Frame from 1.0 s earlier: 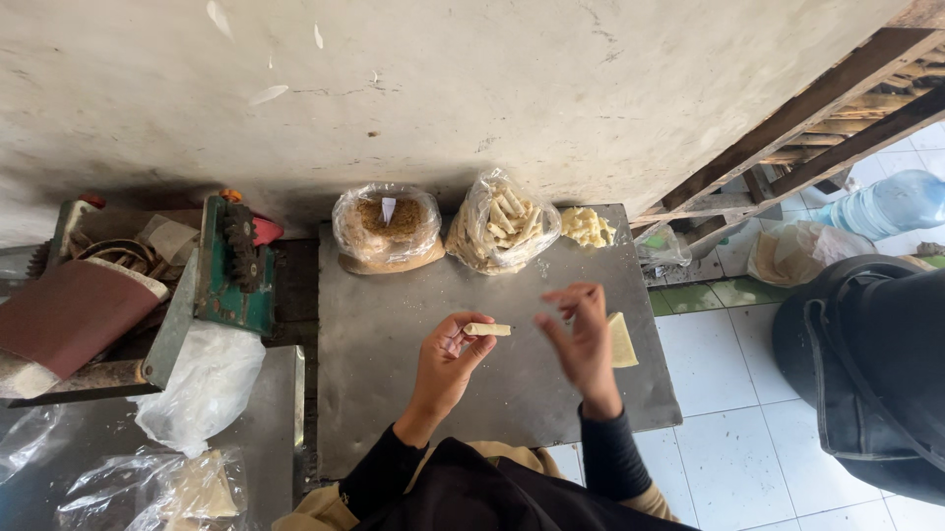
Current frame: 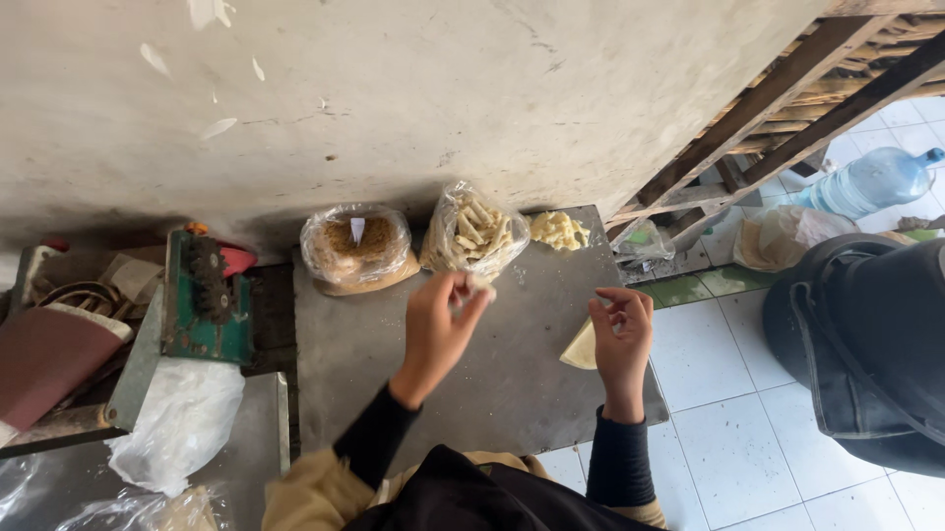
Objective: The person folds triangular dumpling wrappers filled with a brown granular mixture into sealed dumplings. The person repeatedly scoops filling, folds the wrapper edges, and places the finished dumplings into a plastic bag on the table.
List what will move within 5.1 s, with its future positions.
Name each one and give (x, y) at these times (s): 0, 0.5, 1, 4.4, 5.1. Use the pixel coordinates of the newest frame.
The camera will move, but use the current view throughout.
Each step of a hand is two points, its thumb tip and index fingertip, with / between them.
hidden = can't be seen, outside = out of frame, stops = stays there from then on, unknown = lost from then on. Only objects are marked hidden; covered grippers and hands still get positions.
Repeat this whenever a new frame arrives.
stack of triangular wrappers: (580, 348) (596, 335) (606, 343) (526, 383) (492, 361)
left hand: (487, 292)/(477, 288) (558, 348)/(554, 332) (596, 357)/(577, 334) (517, 365)/(522, 351) (477, 336)/(482, 335)
right hand: (589, 305)/(595, 295) (587, 360)/(602, 341) (602, 356)/(611, 348) (607, 420)/(614, 418) (538, 409)/(542, 394)

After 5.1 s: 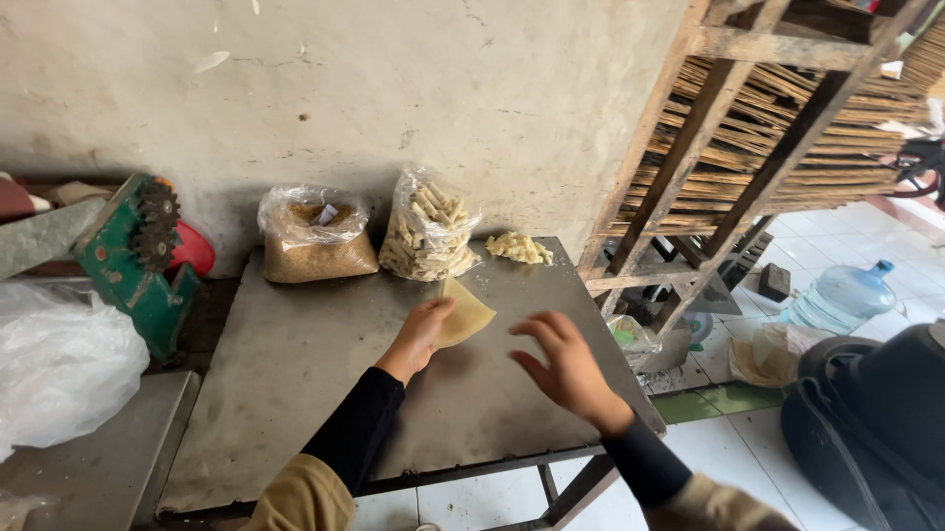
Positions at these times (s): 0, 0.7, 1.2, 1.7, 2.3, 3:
stack of triangular wrappers: (464, 313) (470, 315) (480, 320) (467, 302) (463, 296) (457, 291)
single triangular wrapper: hidden hidden (478, 293) (544, 237) (500, 257) (495, 265)
left hand: (450, 300)/(458, 305) (460, 282)/(484, 300) (481, 306)/(490, 304) (462, 295)/(469, 295) (458, 287)/(466, 291) (451, 281)/(459, 283)
right hand: (517, 356)/(521, 331) (491, 333)/(484, 320) (492, 296)/(489, 297) (562, 232)/(556, 230) (501, 283)/(496, 277) (496, 295)/(487, 287)

